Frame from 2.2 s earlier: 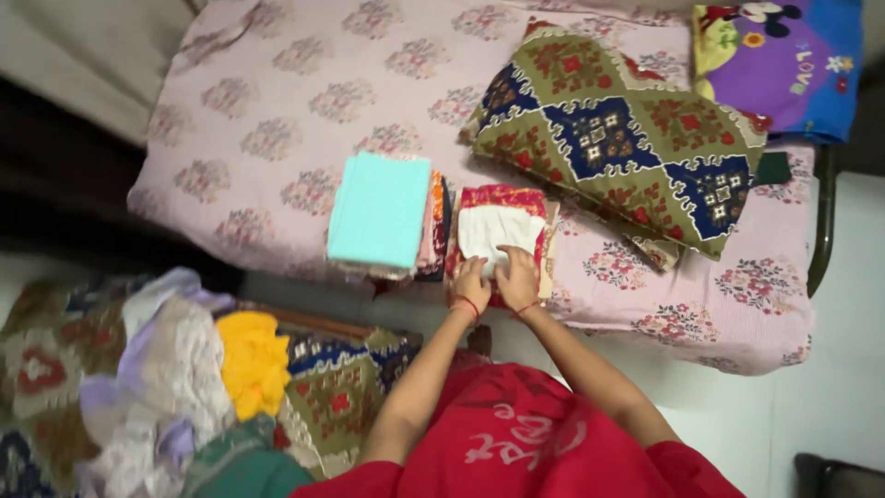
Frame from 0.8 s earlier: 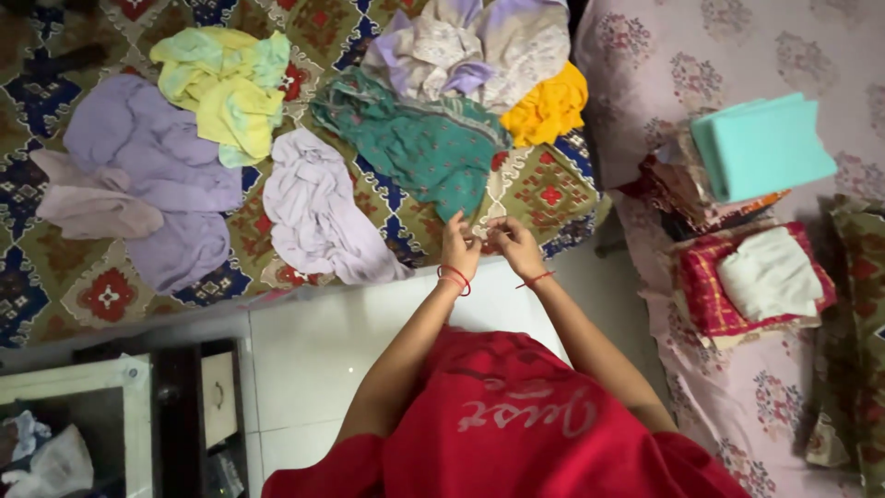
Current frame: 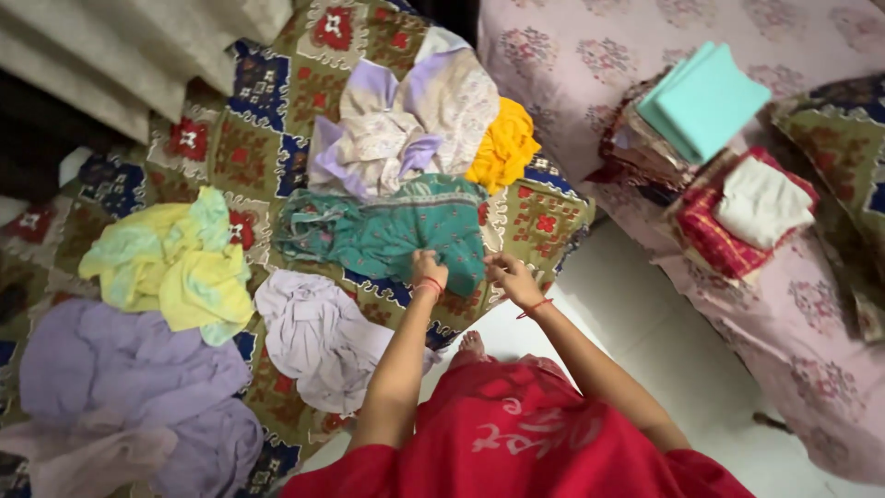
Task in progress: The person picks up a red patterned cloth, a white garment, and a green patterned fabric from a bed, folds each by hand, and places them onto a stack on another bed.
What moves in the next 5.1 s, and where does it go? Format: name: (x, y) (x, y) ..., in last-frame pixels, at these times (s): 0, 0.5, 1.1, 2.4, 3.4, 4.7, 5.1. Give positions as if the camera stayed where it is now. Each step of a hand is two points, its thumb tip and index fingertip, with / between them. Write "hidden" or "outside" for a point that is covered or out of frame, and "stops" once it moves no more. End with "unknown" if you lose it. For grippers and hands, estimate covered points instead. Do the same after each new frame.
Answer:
green floral patterned fabric: (401, 230) (535, 280) (709, 492) outside outside outside outside
left hand: (444, 262)/(434, 247) (573, 301)/(578, 299) (685, 410)/(676, 392) outside outside outside outside
right hand: (493, 268)/(486, 262) (611, 280)/(576, 272) (731, 471)/(705, 444) outside outside outside outside

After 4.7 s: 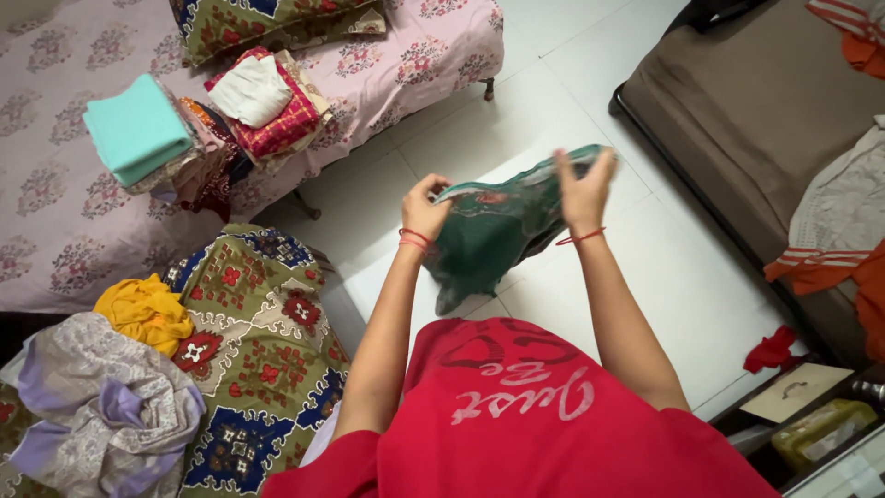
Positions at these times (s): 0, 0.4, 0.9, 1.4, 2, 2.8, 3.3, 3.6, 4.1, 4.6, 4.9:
green floral patterned fabric: (491, 230) (480, 248) (487, 241) (487, 255) (486, 239) (496, 259) (489, 269) (486, 272) (485, 261) (473, 250) (459, 259)
left hand: (451, 195)/(448, 185) (491, 199)/(484, 185) (459, 190)/(456, 194) (478, 216)/(469, 210) (415, 215)/(432, 202) (497, 217)/(495, 181) (493, 224)/(490, 219) (485, 217)/(483, 216) (469, 204)/(469, 202) (430, 190)/(435, 192) (386, 180)/(398, 188)
right hand: (565, 151)/(598, 147) (501, 195)/(511, 180) (504, 185)/(509, 187) (501, 198)/(506, 213) (534, 174)/(532, 189) (509, 207)/(498, 193) (498, 222)/(498, 208) (491, 231)/(497, 225) (505, 219)/(509, 202) (531, 215)/(533, 207) (512, 252)/(508, 258)

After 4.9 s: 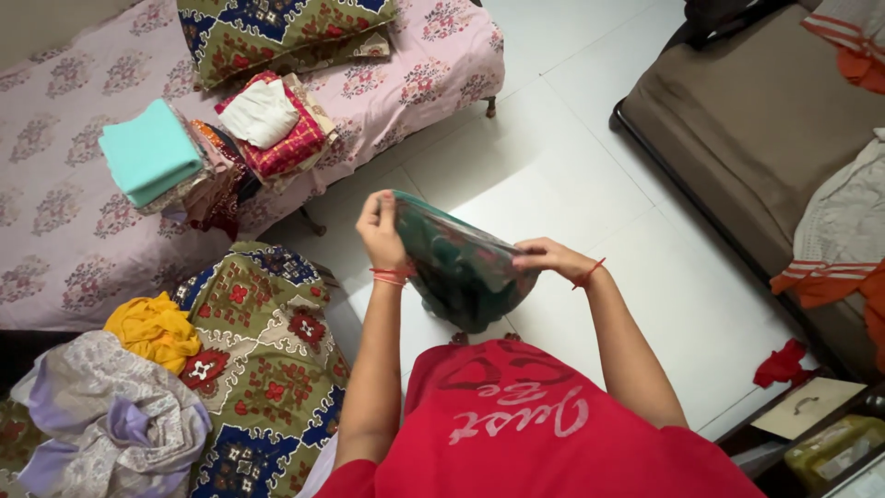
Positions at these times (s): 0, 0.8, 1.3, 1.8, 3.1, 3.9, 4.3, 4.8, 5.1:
green floral patterned fabric: (462, 270) (483, 261) (472, 228) (493, 248) (479, 233) (471, 254) (412, 248) stops
left hand: (390, 193)/(402, 201) (479, 192)/(478, 193) (367, 169)/(372, 166) (504, 202)/(497, 188) (431, 192)/(405, 176) (470, 204)/(448, 181) (482, 229)/(486, 205) (483, 252)/(502, 244) (472, 233)/(470, 215)
right hand: (514, 263)/(511, 270) (498, 196)/(496, 184) (575, 177)/(577, 170) (509, 193)/(503, 186) (550, 193)/(543, 198) (488, 214)/(485, 211) (494, 211)/(489, 205) (493, 224)/(485, 208) (499, 228)/(491, 202)

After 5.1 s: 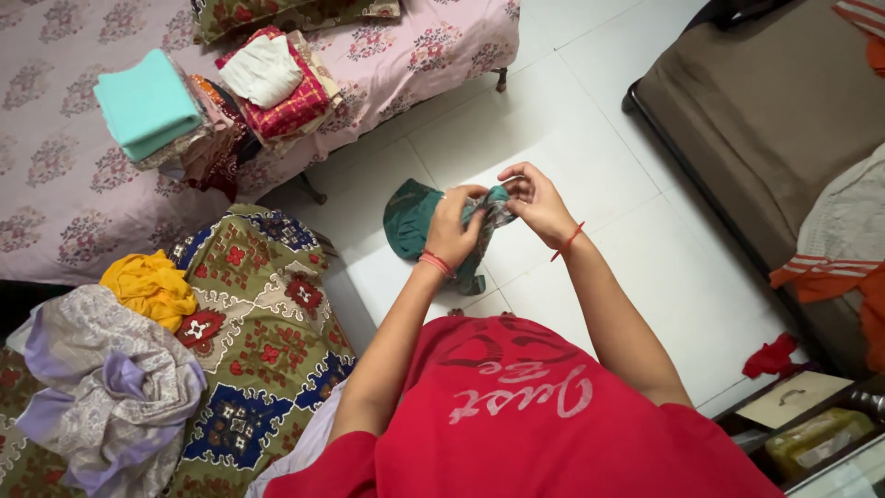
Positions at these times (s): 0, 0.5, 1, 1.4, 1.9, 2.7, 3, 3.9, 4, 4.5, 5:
green floral patterned fabric: (420, 224) (493, 226) (495, 221) (502, 224) (480, 222) (479, 225) (485, 222) (498, 220) (498, 220) (490, 202) (503, 214)
left hand: (479, 209)/(480, 191) (495, 213)/(491, 210) (507, 218)/(495, 209) (509, 214)/(504, 210) (515, 251)/(508, 238) (514, 253)/(530, 217) (516, 242)/(518, 204) (402, 206)/(396, 197) (393, 200)/(390, 190) (365, 164)/(368, 160) (493, 166)/(489, 165)
right hand: (507, 207)/(501, 179) (560, 175)/(536, 159) (575, 165)/(560, 151) (572, 171)/(556, 157) (579, 169)/(565, 164) (596, 163)/(579, 167) (595, 170)/(577, 171) (644, 177)/(629, 177) (651, 179)/(635, 179) (625, 180)/(634, 175) (525, 173)/(534, 143)

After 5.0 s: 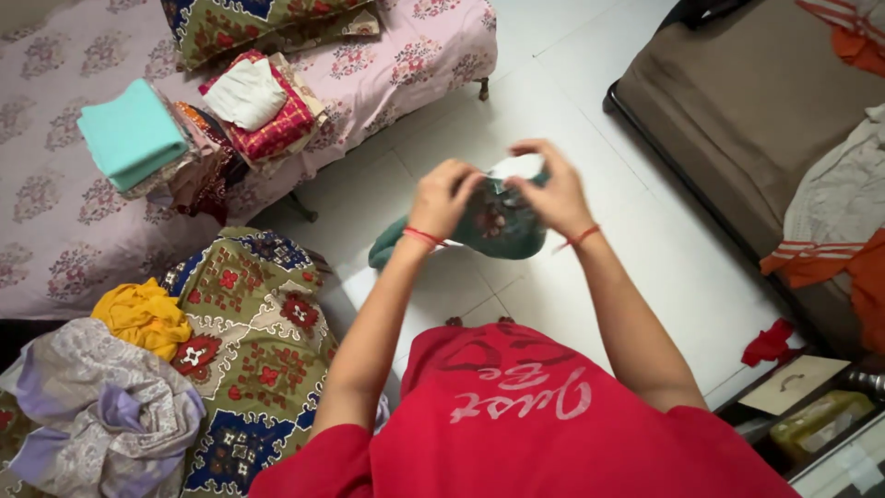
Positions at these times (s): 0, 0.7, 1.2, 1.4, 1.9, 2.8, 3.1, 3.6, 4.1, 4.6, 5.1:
green floral patterned fabric: (492, 221) (495, 231) (500, 228) (503, 225) (516, 226) (522, 224) (523, 221) (533, 222) (525, 215) (485, 233) (461, 225)
left hand: (478, 176)/(475, 176) (496, 196)/(496, 170) (448, 196)/(450, 184) (441, 188)/(446, 181) (493, 229)/(488, 195) (461, 201)/(460, 199) (458, 214)/(457, 215) (376, 217)/(381, 210) (358, 202)/(359, 195) (300, 195)/(309, 201) (321, 195)/(336, 195)
right hand: (510, 180)/(516, 151) (509, 184)/(513, 180) (540, 175)/(542, 173) (549, 172)/(550, 169) (560, 167)/(561, 161) (574, 169)/(573, 166) (582, 161)/(580, 159) (648, 157)/(651, 156) (667, 157)/(667, 158) (617, 212)/(609, 219) (576, 199)/(577, 190)

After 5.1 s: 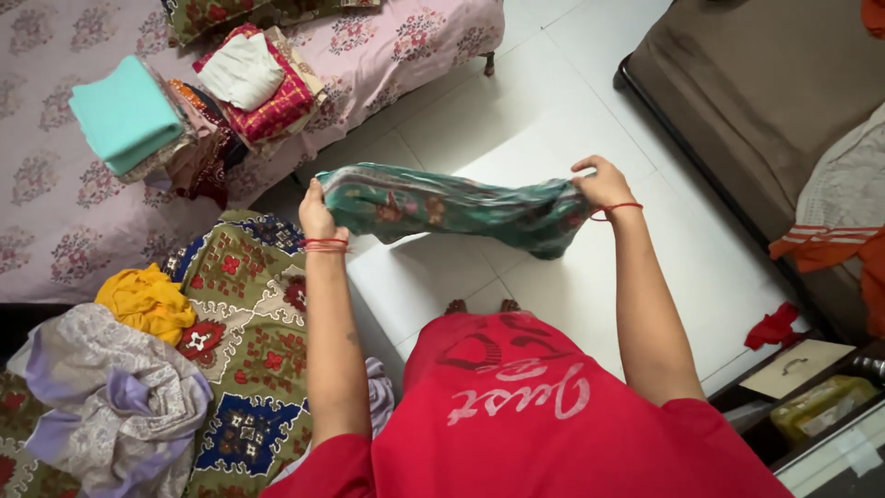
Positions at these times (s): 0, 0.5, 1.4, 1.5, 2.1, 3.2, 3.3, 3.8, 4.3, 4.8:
green floral patterned fabric: (456, 208) (484, 204) (494, 210) (492, 208) (481, 221) (506, 212) (505, 203) (487, 177) (491, 173) (473, 167)
left hand: (312, 179)/(328, 178) (434, 175)/(438, 177) (479, 184)/(484, 173) (474, 186)/(476, 188) (496, 217)/(493, 216) (381, 195)/(376, 194) (364, 183)/(370, 182) (342, 171)/(355, 172) (363, 178)/(335, 161) (317, 154)/(329, 134)
right hand: (575, 180)/(575, 171) (532, 175)/(531, 159) (519, 172)/(507, 151) (524, 165)/(510, 145) (512, 181)/(516, 169) (658, 152)/(643, 141) (661, 147)/(643, 135) (646, 133)/(631, 129) (663, 131)/(656, 129) (620, 145)/(604, 135)

